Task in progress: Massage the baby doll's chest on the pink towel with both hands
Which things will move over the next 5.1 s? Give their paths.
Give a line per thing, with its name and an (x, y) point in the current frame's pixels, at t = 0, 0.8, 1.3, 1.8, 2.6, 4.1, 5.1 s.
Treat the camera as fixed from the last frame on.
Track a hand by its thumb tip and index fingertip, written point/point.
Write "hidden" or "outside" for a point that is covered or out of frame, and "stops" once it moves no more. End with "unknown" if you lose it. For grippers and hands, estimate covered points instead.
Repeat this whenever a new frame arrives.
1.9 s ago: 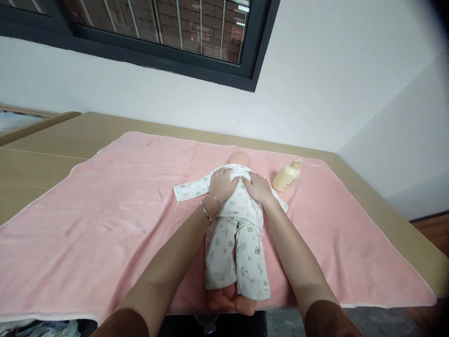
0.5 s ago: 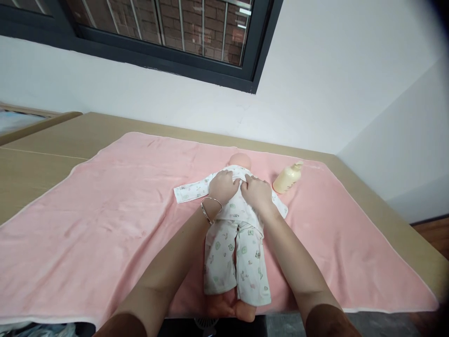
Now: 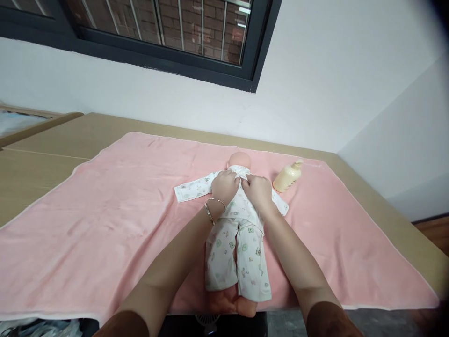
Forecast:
left hand: (237, 177)/(237, 179) (237, 178)/(236, 171) (237, 178)/(235, 171) (238, 179)/(238, 178) (238, 179)/(233, 172) (231, 172)/(233, 169) (252, 157)/(263, 158)
right hand: (245, 179)/(244, 183) (244, 177)/(247, 172) (244, 178)/(248, 172) (243, 180)/(247, 174) (245, 176)/(249, 173) (239, 180)/(238, 168) (296, 170)/(298, 151)

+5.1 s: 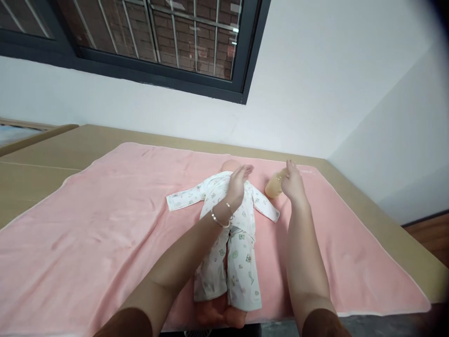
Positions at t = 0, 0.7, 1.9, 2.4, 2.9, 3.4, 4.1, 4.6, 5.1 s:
left hand: (241, 165)/(252, 166) (259, 173)/(274, 183) unknown
right hand: (285, 177)/(287, 159) (286, 181)/(283, 165) (218, 234)/(236, 187) (182, 305)/(206, 223) (226, 266)/(218, 214) (222, 197)/(219, 183) (224, 195)/(233, 182) (232, 188)/(237, 186) (233, 187)/(239, 178)

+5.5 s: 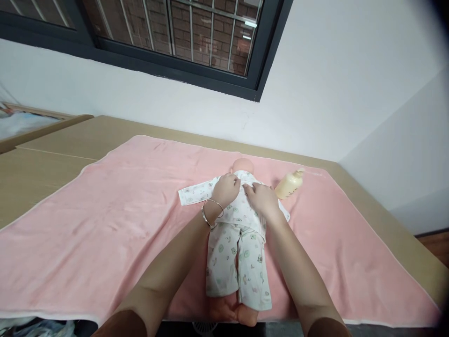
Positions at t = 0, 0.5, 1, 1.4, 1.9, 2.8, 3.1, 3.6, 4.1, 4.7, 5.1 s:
left hand: (238, 180)/(239, 184) (237, 188)/(238, 188) (242, 191)/(238, 190) (237, 181)/(234, 177) (237, 181)/(235, 177) (236, 179)/(236, 177) (237, 182)/(235, 181) (237, 181)/(231, 179) stops
right hand: (246, 185)/(249, 191) (249, 187)/(251, 195) (248, 188)/(247, 187) (249, 183)/(250, 184) (248, 183)/(250, 181) (247, 183)/(251, 177) (246, 185)/(248, 179) (243, 184)/(248, 176) (244, 184)/(250, 181) stops

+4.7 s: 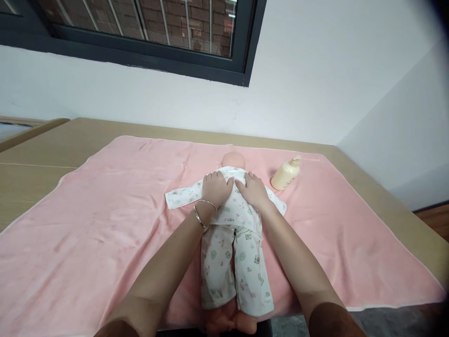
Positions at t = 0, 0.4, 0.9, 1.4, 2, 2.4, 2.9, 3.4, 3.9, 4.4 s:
left hand: (230, 178)/(220, 177) (231, 178)/(223, 176) (230, 178)/(222, 175) (231, 179)/(224, 177) (229, 178)/(228, 176) (232, 180)/(226, 173) (233, 180)/(229, 170) (226, 174)/(229, 170) (220, 170)/(227, 172) (221, 171)/(227, 173)
right hand: (237, 180)/(244, 174) (237, 180)/(244, 174) (237, 180)/(244, 175) (238, 180)/(240, 172) (238, 181)/(239, 173) (239, 180)/(241, 172) (238, 181)/(239, 172) (239, 178)/(242, 168) (229, 185)/(231, 171) (228, 186)/(230, 174)

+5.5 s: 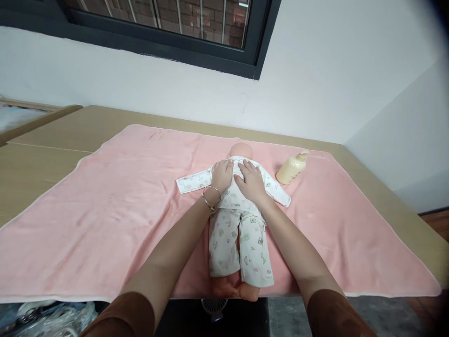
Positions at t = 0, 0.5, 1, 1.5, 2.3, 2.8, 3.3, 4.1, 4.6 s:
left hand: (230, 160)/(235, 163) (230, 160)/(234, 164) (230, 160)/(235, 163) (230, 160)/(234, 164) (229, 160)/(234, 163) (230, 161)/(234, 165) (231, 160)/(235, 164) (200, 172)/(200, 164) (210, 168)/(202, 157)
right hand: (236, 175)/(237, 164) (236, 175)/(237, 164) (236, 175)/(237, 164) (236, 175)/(237, 164) (235, 175)/(236, 163) (231, 183)/(227, 173) outside/(211, 334) (301, 188)/(300, 180) (293, 181)/(295, 176)

